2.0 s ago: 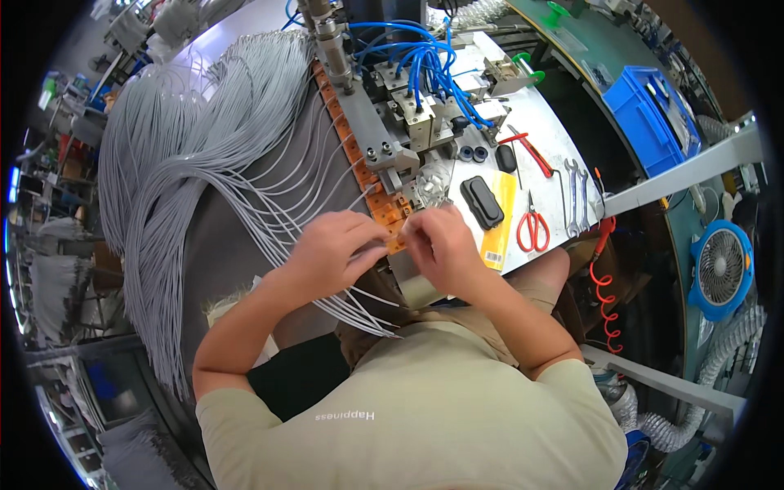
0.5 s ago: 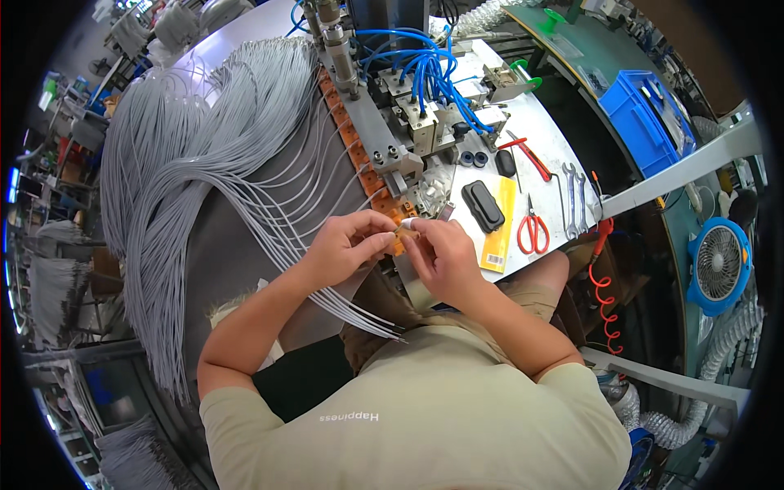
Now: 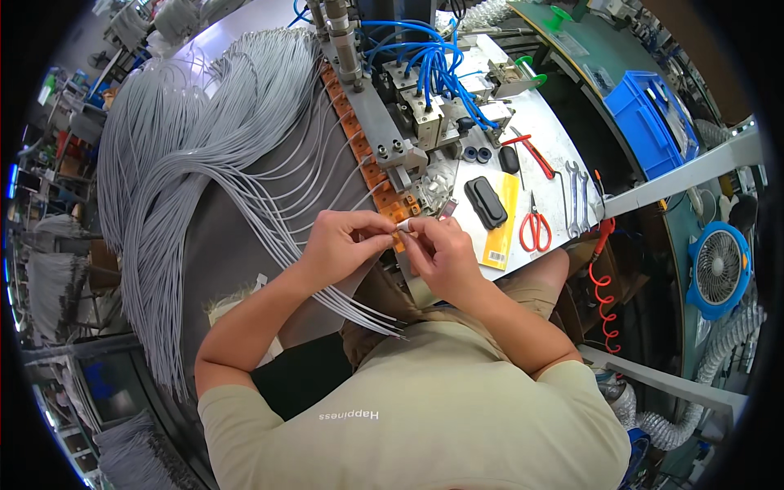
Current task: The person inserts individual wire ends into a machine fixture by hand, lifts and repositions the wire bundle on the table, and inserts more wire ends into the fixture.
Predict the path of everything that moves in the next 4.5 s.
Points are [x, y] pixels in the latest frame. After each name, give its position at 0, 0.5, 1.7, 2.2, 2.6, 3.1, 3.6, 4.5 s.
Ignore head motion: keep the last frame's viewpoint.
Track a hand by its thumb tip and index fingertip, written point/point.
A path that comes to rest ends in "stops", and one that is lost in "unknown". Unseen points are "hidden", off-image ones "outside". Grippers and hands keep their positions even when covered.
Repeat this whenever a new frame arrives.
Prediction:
grey cable: [331, 249] [331, 250] [316, 216] [316, 216] [316, 216] [316, 216] [316, 216] hidden
grey cable: hidden hidden [328, 252] [329, 248] [323, 251] [325, 271] [325, 235] [325, 235]
grey cable: hidden hidden hidden hidden hidden hidden [331, 302] [334, 252]
left hand: [387, 240]/[391, 228] [389, 243]/[394, 231] [392, 242]/[396, 233] [387, 237]/[391, 225] [384, 238]/[388, 231] [390, 235]/[391, 231] [381, 326]/[380, 305] [396, 236]/[401, 228]
right hand: [405, 235]/[409, 226] [407, 241]/[410, 232] [432, 206]/[434, 211] [405, 235]/[407, 229] [403, 237]/[406, 230] [402, 229]/[412, 217] [422, 188]/[428, 197] [412, 233]/[415, 224]

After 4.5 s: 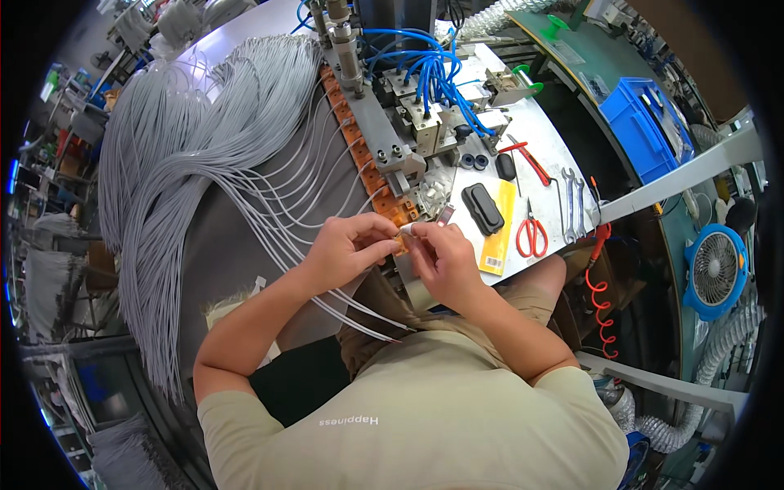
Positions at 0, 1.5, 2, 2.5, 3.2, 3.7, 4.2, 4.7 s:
grey cable: hidden [335, 272] [329, 254] [333, 256] [340, 249] [334, 251] [334, 244] [339, 242]
left hand: [393, 242]/[398, 235] [399, 292]/[399, 282] [387, 245]/[392, 237] [387, 243]/[391, 237] [382, 223]/[383, 211] [400, 298]/[403, 287] [369, 236]/[373, 226] [364, 240]/[366, 236]
right hand: [409, 239]/[412, 229] [417, 199]/[423, 205] [413, 237]/[419, 233] [407, 239]/[407, 233] [413, 213]/[423, 212] [415, 198]/[421, 208] [418, 203]/[424, 209] [420, 203]/[425, 208]

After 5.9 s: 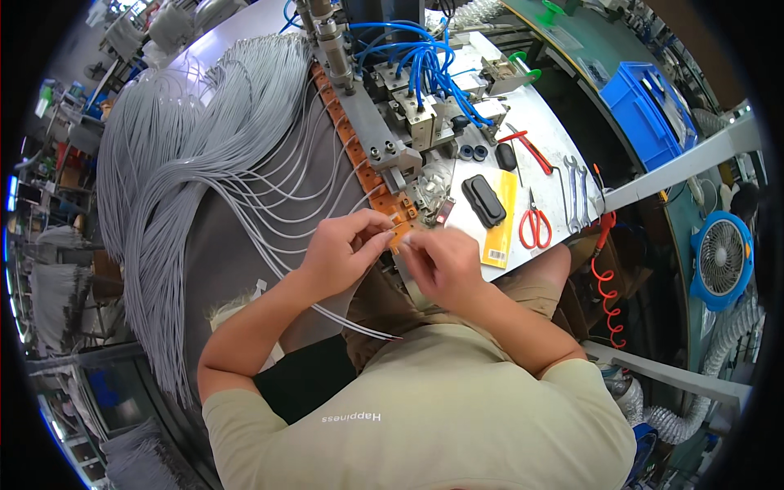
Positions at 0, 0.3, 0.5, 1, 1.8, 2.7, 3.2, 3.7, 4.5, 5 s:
grey cable: [325, 261] [326, 260] [323, 261] [328, 262] [327, 261] [305, 244] [305, 244] [305, 244] [305, 244] hidden
grey cable: hidden hidden hidden hidden hidden [325, 261] [328, 257] [326, 258] [302, 232] [302, 232]
grey cable: hidden hidden hidden hidden hidden [330, 295] [330, 295] [330, 295] [324, 296] [321, 267]
left hand: [383, 239]/[385, 226] [386, 236]/[389, 226] [387, 237]/[391, 229] [387, 236]/[390, 226] [385, 240]/[391, 233] [394, 249]/[402, 234] [389, 237]/[394, 228] [387, 241]/[390, 231] [383, 316]/[395, 310] [391, 244]/[393, 234]
right hand: [409, 251]/[414, 246] [406, 235]/[407, 225] [406, 234]/[406, 225] [405, 232]/[405, 223] [397, 233]/[403, 224] [423, 194]/[427, 201] [409, 235]/[412, 228] [406, 237]/[406, 235] [417, 196]/[425, 203] [424, 190]/[427, 199]

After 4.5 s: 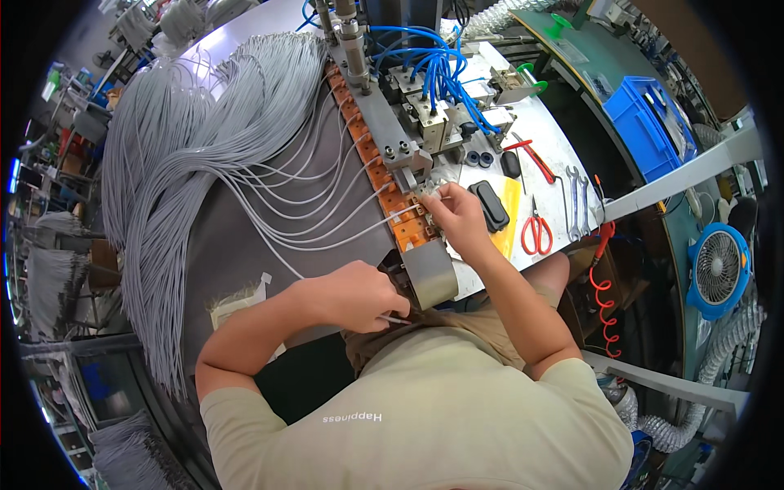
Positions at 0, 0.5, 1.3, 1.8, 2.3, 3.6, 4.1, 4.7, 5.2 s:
large bundle of grey cables: [147, 126] [147, 126] [147, 126] [147, 126] [147, 126] [147, 126] [147, 126] [147, 126] [106, 130]
grey cable: [328, 293] [328, 262] [331, 256] [333, 258] [334, 242] [326, 216] stops
small white connector: hidden hidden hidden hidden [426, 196] [392, 282] [404, 284] [409, 285] [417, 285]
left hand: [386, 315]/[398, 310] [398, 243]/[399, 234] [392, 240]/[396, 232] [394, 239]/[395, 238] [393, 243]/[393, 234] [256, 139]/[247, 108] [286, 90]/[271, 62] [237, 48]/[213, 33] [142, 74]/[134, 85]
right hand: [423, 198]/[431, 205] [430, 192]/[433, 201] [411, 238]/[414, 230] [409, 223]/[418, 218] [424, 195]/[430, 204] [389, 287]/[397, 288] [399, 290]/[405, 289] [402, 286]/[411, 290] [408, 288]/[421, 292]

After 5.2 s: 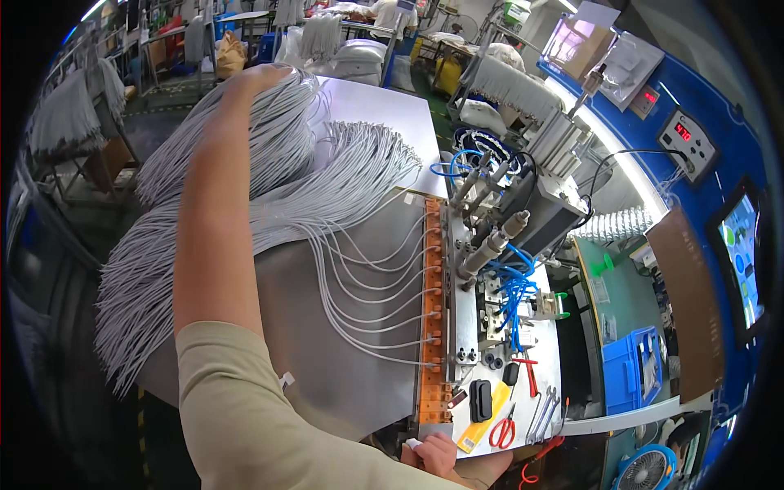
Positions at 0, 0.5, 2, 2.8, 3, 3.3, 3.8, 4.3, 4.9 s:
large bundle of grey cables: [245, 104] [218, 50] hidden [307, 244] [296, 241] [298, 244] [296, 256] [333, 322] [308, 289]
small white connector: [413, 443] [409, 436] hidden hidden hidden hidden hidden [437, 474] [435, 460]
left hand: [290, 68]/[274, 69] [232, 29]/[230, 48] unknown
right hand: [403, 442]/[414, 450] [400, 435]/[409, 443] outside outside [402, 426]/[407, 412] [285, 345]/[292, 309] outside [440, 489]/[437, 478] [438, 475]/[436, 465]

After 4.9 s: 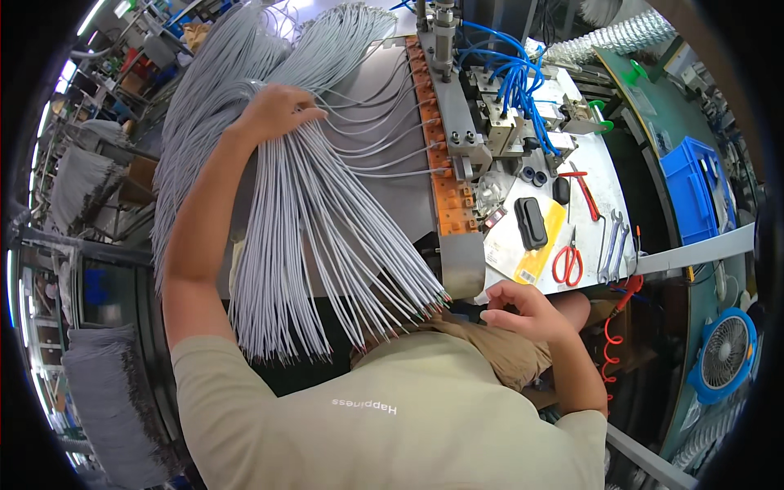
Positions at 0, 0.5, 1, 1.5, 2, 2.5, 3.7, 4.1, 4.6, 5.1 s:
large bundle of grey cables: [279, 132] [276, 130] [270, 120] stops
small bunch of grey cables: hidden hidden [337, 194] [382, 205] [382, 204] [379, 206] [379, 215] [381, 215] [381, 212] [383, 206]
small white connector: [481, 298] [495, 292] [496, 295] [489, 232] [457, 211] [452, 210] hidden hidden hidden hidden
left hand: [322, 126]/[316, 115] [315, 186]/[314, 158] [350, 200]/[354, 189] [438, 234]/[442, 231] [441, 220]/[442, 217] [436, 218]/[431, 213] [425, 230]/[435, 214] [432, 226]/[441, 210] [434, 221]/[440, 206] [435, 220]/[435, 212]
right hand: [486, 318]/[484, 305] [495, 304]/[496, 296] [494, 306]/[495, 303] [480, 248]/[488, 246] [456, 226]/[461, 215] [449, 225]/[454, 215] [472, 200]/[475, 208] [472, 193]/[476, 201] [494, 189]/[495, 195] [696, 352]/[630, 354]

